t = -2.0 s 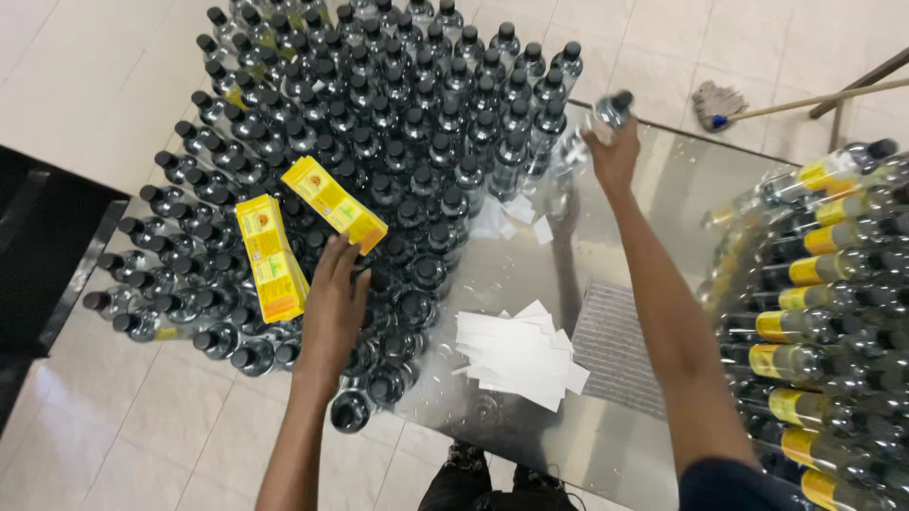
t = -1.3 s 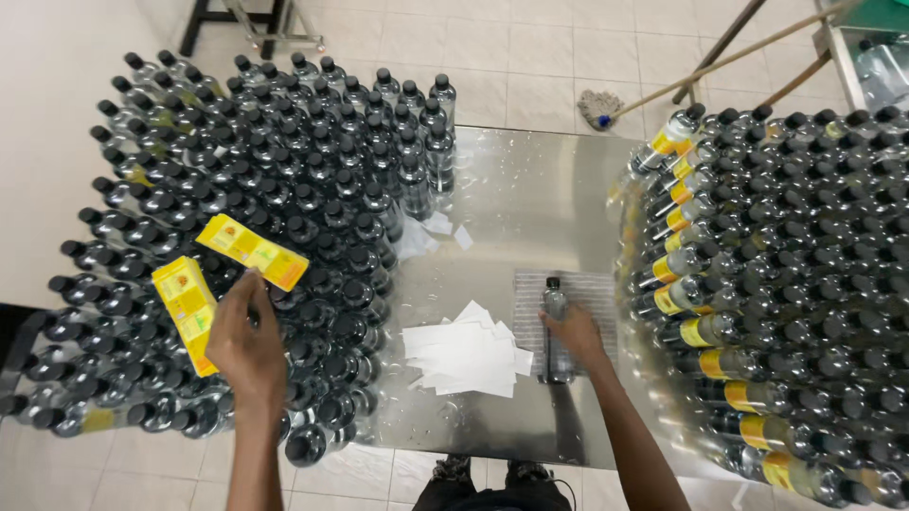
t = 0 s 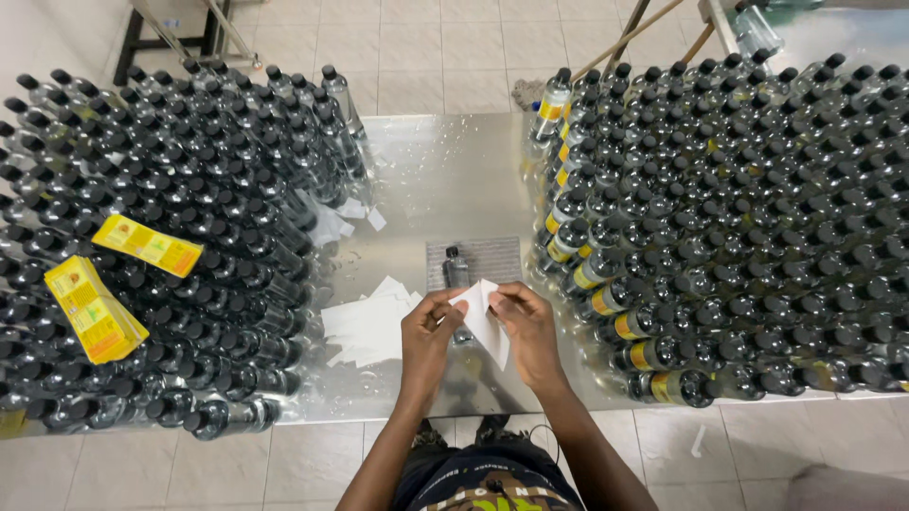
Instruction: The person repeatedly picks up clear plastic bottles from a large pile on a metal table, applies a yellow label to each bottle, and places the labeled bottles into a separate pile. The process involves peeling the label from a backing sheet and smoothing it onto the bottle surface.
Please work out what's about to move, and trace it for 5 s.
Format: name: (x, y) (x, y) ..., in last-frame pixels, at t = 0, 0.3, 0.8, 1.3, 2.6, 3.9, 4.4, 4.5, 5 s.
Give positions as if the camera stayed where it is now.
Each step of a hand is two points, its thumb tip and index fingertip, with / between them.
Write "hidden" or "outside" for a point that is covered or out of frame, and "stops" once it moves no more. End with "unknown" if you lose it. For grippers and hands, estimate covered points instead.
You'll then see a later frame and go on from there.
yellow label: (480, 318) (422, 295) (430, 312) (437, 304) (444, 286) (462, 300) stops
white backing sheet: (481, 322) (435, 300) (426, 319) (428, 306) (369, 320) hidden hidden hidden hidden
left hand: (467, 304)/(465, 291) (394, 286)/(390, 275) (428, 306)/(416, 276) (412, 312)/(418, 287) (420, 296)/(447, 307) (448, 293)/(444, 304) stops
right hand: (490, 296)/(487, 296) (503, 330)/(502, 336) (453, 308)/(448, 297) (454, 305)/(452, 298) (462, 306)/(446, 296) (481, 291)/(486, 293) (480, 283)/(484, 286) stops

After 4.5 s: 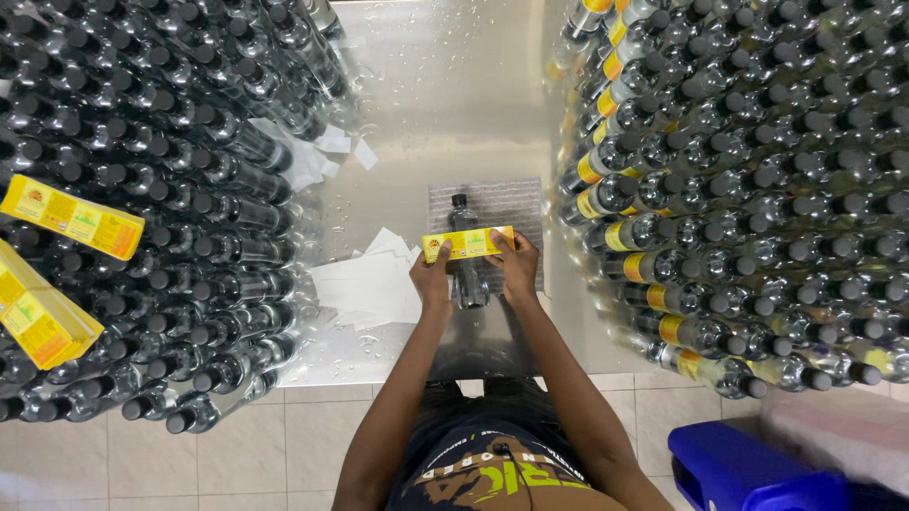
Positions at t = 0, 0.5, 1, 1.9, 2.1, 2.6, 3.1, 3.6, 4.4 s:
clear plastic bottle with black cap: (467, 254) (467, 254) (467, 254) (465, 252) (450, 262) (418, 363) (433, 385) (416, 381) (434, 373)
yellow label: (467, 244) (467, 245) (466, 245) (458, 247) (446, 267) hidden hidden hidden (448, 371)
left hand: (451, 242)/(447, 249) (451, 241)/(447, 249) (451, 243)/(448, 250) (446, 244)/(448, 248) (366, 253)/(379, 230) (399, 272)/(408, 223) (427, 278)/(435, 231) (412, 255)/(413, 217) (420, 252)/(435, 209)
right hand: (490, 230)/(494, 232) (490, 231)/(493, 234) (490, 232)/(494, 234) (464, 288)/(523, 252) (474, 314)/(515, 250) (479, 356)/(448, 289) (480, 285)/(426, 212) (416, 325)/(459, 227) (459, 390)/(451, 347)

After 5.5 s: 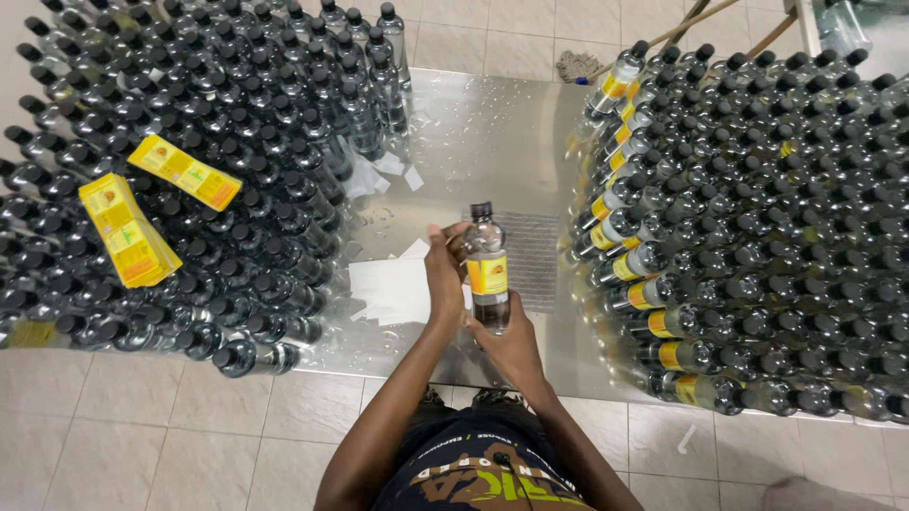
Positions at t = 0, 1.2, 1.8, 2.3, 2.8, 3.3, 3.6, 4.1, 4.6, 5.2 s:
clear plastic bottle with black cap: (487, 270) (594, 122) (606, 105) stops
clear plastic bottle with black cap: (392, 105) (392, 105) (392, 105) (396, 102) (466, 148) (509, 266) (498, 260) stops
yellow label: (487, 274) (591, 123) (606, 107) stops
yellow label: hidden (185, 171) (185, 171) (185, 171) (193, 179) (279, 201) (425, 245) (512, 276) (529, 291) (487, 269)
white backing sheet: hidden hidden hidden hidden hidden (281, 203) (425, 247) (509, 276) (527, 295) (484, 277)
left hand: (429, 231)/(468, 229) (458, 295)/(422, 261) (406, 325)/(392, 299) (247, 230)/(228, 208) (238, 223)/(239, 212) (267, 217)/(251, 207) (389, 248)/(382, 233) (497, 277)/(494, 267) (501, 281)/(500, 270) (473, 263)/(463, 238)
right hand: (462, 321)/(494, 293) (601, 114)/(613, 106) (638, 84)/(631, 73) (396, 115)/(408, 86) (449, 148)/(482, 141) (492, 250)/(522, 254) (501, 237)/(519, 224) (503, 284)/(509, 256) (541, 276)/(542, 275) (533, 283)/(533, 261)

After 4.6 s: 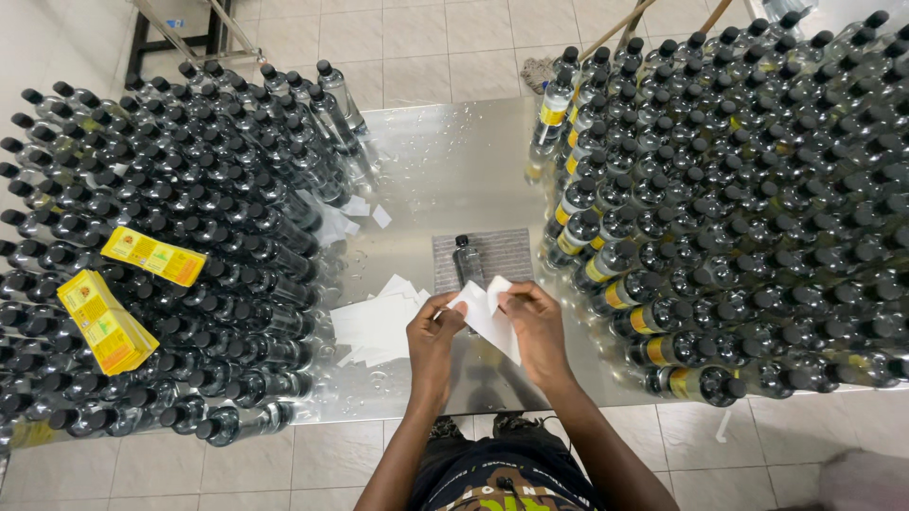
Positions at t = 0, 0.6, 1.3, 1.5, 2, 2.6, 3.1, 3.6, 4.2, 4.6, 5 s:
yellow label: (486, 317) (439, 302) (454, 301) (453, 304) (449, 294) (421, 294) (462, 303) (478, 301) (472, 284) stops
white backing sheet: (487, 319) (440, 309) (455, 304) (450, 309) (378, 317) (373, 321) hidden hidden hidden hidden hidden
left hand: (461, 309)/(460, 298) (430, 297)/(417, 274) (438, 315)/(444, 292) (455, 323)/(456, 293) (359, 314)/(366, 304) (409, 298)/(434, 300) (448, 300)/(447, 302) (459, 297)/(458, 302) (456, 286)/(452, 293) stops
right hand: (500, 298)/(501, 296) (486, 309)/(486, 286) (469, 299)/(468, 294) (465, 311)/(462, 302) (485, 291)/(479, 285) (459, 312)/(435, 305) (518, 301)/(511, 282) (497, 295)/(501, 298) (486, 273)/(491, 278) stops

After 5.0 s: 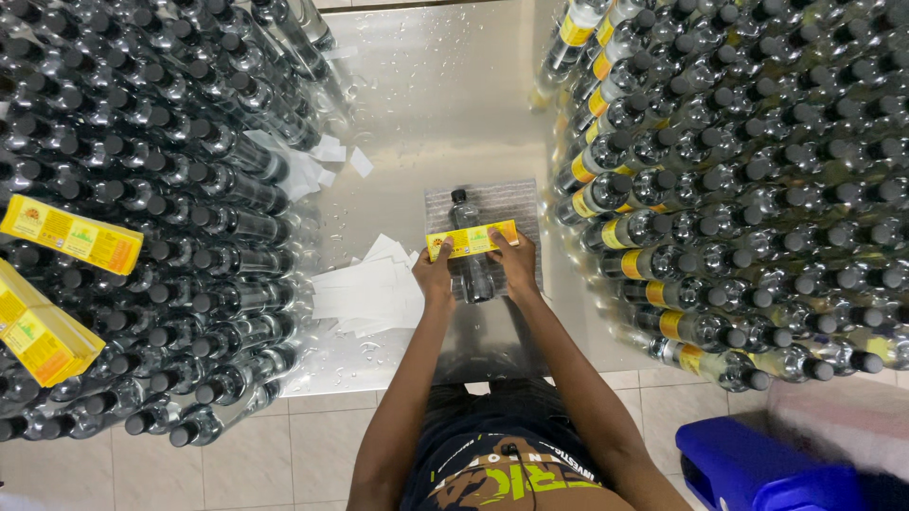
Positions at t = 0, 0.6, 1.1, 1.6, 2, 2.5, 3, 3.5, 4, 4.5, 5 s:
clear plastic bottle with black cap: (470, 247) (470, 247) (470, 246) (439, 337) (464, 341) (451, 320) (452, 331) (453, 330) (437, 291) (445, 284) (471, 296)
yellow label: (472, 240) (471, 239) (464, 243) (445, 321) (449, 325) (454, 330) (459, 336) (467, 328) (446, 291) (447, 288) (499, 191)
left hand: (452, 239)/(449, 244) (458, 237)/(452, 241) (430, 243)/(426, 240) (417, 234)/(415, 213) (458, 253)/(466, 238) (436, 231)/(446, 225) (422, 238)/(423, 229) (427, 215)/(429, 187) (395, 209)/(416, 211) (377, 225)/(415, 217) (500, 285)/(468, 227)
right hand: (488, 229)/(492, 231) (483, 230)/(490, 232) (471, 289)/(522, 250) (478, 353)/(440, 289) (465, 268)/(473, 200) (435, 307)/(489, 214) (444, 334)/(463, 270) (469, 341)/(463, 307) (439, 332)/(454, 316) (434, 324)/(467, 279) (493, 278)/(503, 224)

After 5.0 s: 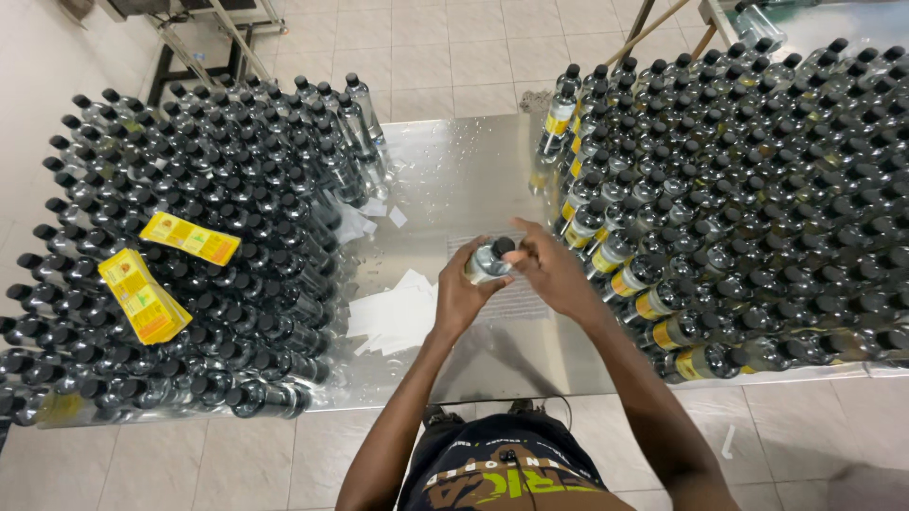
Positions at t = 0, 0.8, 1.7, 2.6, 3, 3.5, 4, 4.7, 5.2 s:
clear plastic bottle with black cap: (487, 264) (555, 142) stops
clear plastic bottle with black cap: hidden hidden hidden (468, 230) (504, 283) (491, 271) stops
yellow label: (508, 214) (553, 146) (561, 142) stops
yellow label: hidden hidden (180, 231) (170, 236) (329, 255) (360, 270) (221, 350) (373, 275) (434, 262)
yellow label: hidden hidden hidden hidden (350, 248) (384, 265) (206, 236) (229, 224) (229, 224)
left hand: (510, 281)/(484, 236) (348, 427)/(309, 411) (222, 325)/(209, 307) (192, 265)/(195, 250) (302, 259)/(287, 247) (326, 275)/(315, 271) (179, 386)/(171, 378) (369, 287)/(365, 277) (425, 274)/(421, 258)
right hand: (504, 257)/(510, 225) (559, 129)/(567, 121) (423, 178)/(416, 149) (445, 223)/(478, 223) (489, 271)/(517, 271) (417, 293)/(414, 265) (231, 239)/(221, 231) (370, 281)/(365, 246) (442, 272)/(444, 246)

